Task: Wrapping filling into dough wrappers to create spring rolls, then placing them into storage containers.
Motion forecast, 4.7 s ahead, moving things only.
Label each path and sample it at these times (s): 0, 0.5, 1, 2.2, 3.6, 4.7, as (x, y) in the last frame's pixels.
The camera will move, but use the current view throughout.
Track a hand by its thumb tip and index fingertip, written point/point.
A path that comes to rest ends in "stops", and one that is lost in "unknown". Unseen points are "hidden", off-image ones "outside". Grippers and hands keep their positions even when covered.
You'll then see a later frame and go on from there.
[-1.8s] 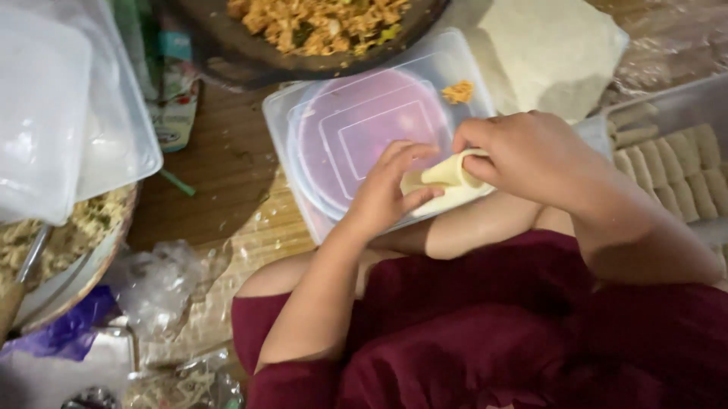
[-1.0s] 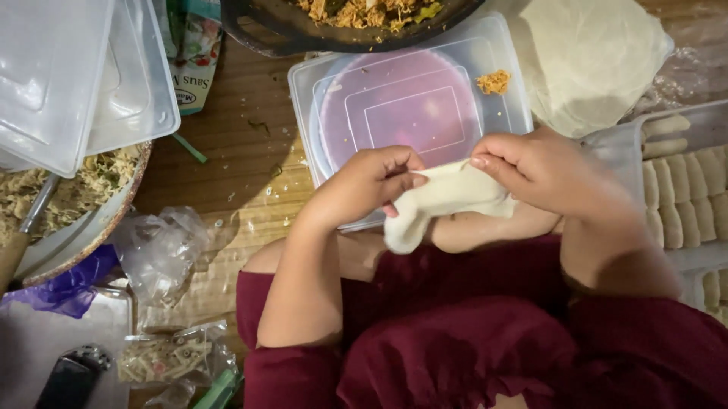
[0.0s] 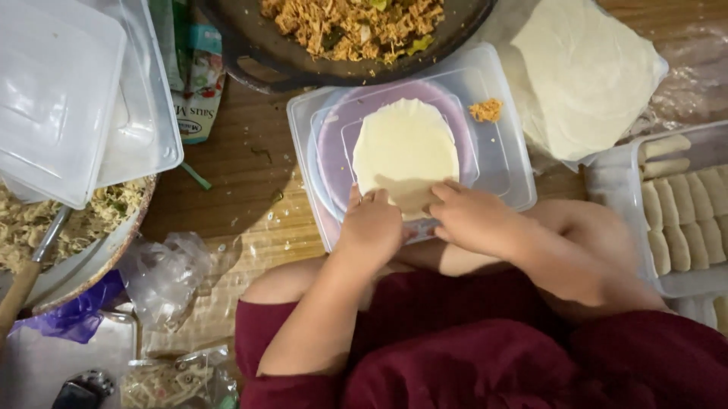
pale round dough wrapper: (406, 153) (412, 168) stops
portion of orange shredded filling: hidden hidden hidden (442, 21) (420, 192) (404, 198)
left hand: (409, 233)/(390, 220) (391, 166)/(382, 146) (394, 158)/(384, 136) (386, 166)/(378, 149) (408, 209)/(403, 194) (393, 205)/(385, 197)
right hand: (438, 227)/(440, 216) outside unknown

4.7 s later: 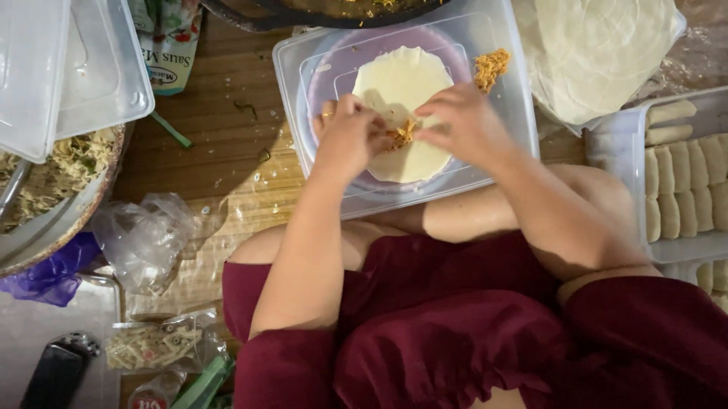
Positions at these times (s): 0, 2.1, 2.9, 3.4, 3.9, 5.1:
portion of orange shredded filling: (400, 135) (399, 129) (425, 127) (412, 138) (404, 135) (390, 130)
left hand: (388, 143)/(380, 135) (376, 120)/(378, 107) (418, 137)/(415, 118) (399, 122)/(396, 119) (380, 146)/(377, 121) (370, 145)/(374, 145)

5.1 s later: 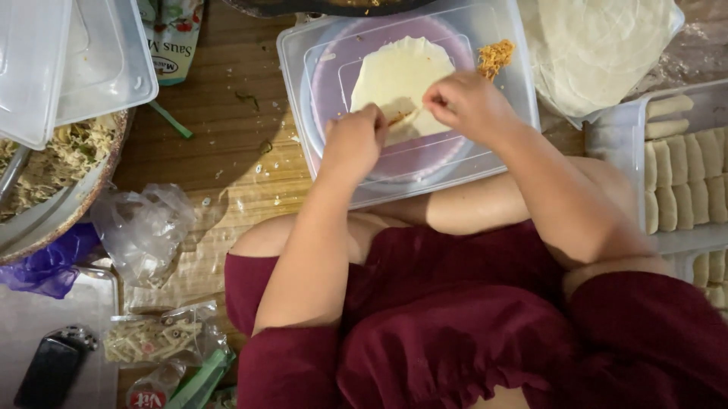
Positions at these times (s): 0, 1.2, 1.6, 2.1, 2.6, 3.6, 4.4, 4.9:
pale round dough wrapper: (404, 91) (421, 82) (418, 81) (405, 87) (408, 82) (417, 85) (410, 82) (414, 68)
left hand: (378, 133)/(381, 134) (399, 136)/(405, 134) (402, 132)/(403, 106) (391, 127)/(390, 117) (399, 142)/(404, 124) (387, 113)/(383, 106) (407, 151)/(402, 119) (405, 108)/(393, 96)
right hand: (429, 107)/(433, 104) (472, 126)/(471, 114) (448, 114)/(447, 113) (428, 125)/(430, 116) (421, 131)/(420, 112) (414, 82)/(414, 76) (424, 138)/(423, 110) (431, 99)/(432, 91)

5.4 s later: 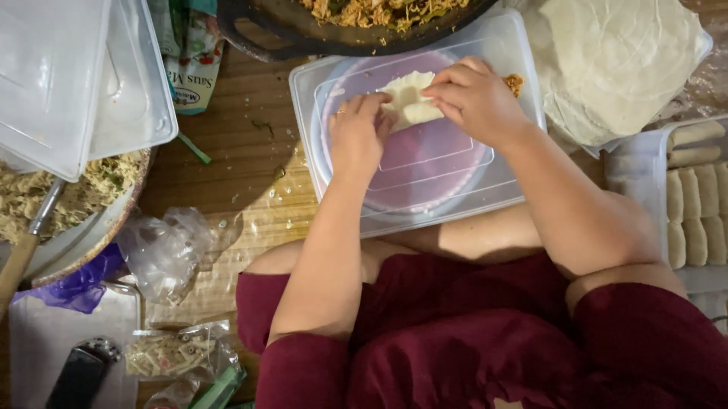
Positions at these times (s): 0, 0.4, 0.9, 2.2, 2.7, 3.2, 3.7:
pale round dough wrapper: (411, 101) (409, 96) (415, 106) (412, 122) (403, 118) (444, 120) (725, 129)
left hand: (393, 119)/(391, 104) (393, 118)/(395, 95) (395, 127)/(391, 106) (339, 100)/(420, 95) (329, 102)/(412, 89) (360, 100)/(440, 113) (444, 111)/(461, 96)
right hand: (436, 102)/(428, 98) (433, 113)/(420, 93) (441, 113)/(433, 98) (420, 145)/(419, 78) (402, 164)/(411, 79) (462, 151)/(445, 127) outside

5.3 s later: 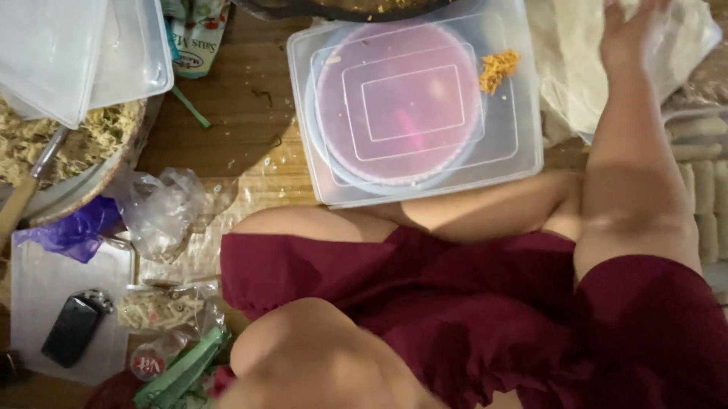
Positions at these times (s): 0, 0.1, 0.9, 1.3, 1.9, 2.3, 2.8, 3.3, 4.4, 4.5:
pale round dough wrapper: hidden hidden (603, 21) (603, 21) (589, 34) (547, 51) (549, 115) (414, 198) (375, 122) (375, 130)
right hand: (610, 8)/outside (572, 17)/outside outside outside (524, 34)/(519, 12) (539, 69)/(528, 57) (574, 114)/(574, 104) (426, 162)/(446, 169) (423, 152)/(422, 151) (420, 167)/(417, 165)

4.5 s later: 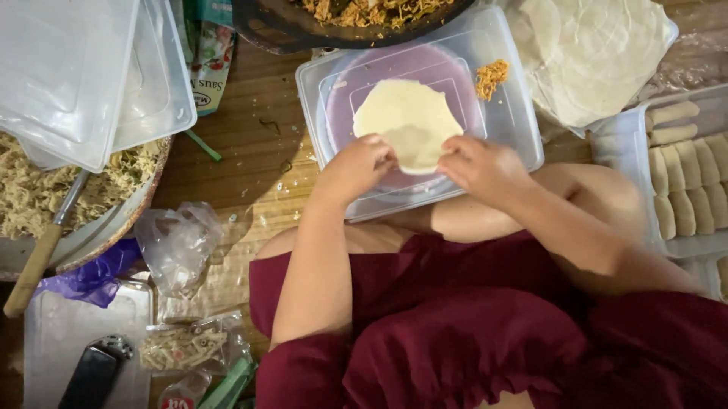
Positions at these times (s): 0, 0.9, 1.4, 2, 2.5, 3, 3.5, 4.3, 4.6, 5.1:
pale round dough wrapper: (406, 125) (384, 130) stops
small clump of orange filling: (490, 78) (441, 106) (392, 144) (392, 144) (395, 138) (396, 145) stops
left hand: (391, 167)/(393, 162) (365, 129)/(355, 114) (347, 118)/(343, 104) (351, 130)/(345, 122) (384, 149)/(380, 130) (394, 153)/(385, 146) (382, 159)/(375, 148) (379, 149)/(378, 145) (366, 138)/(368, 130) (366, 139)/(364, 134)
right hand: (448, 162)/(445, 160) (446, 118)/(434, 106) outside unknown

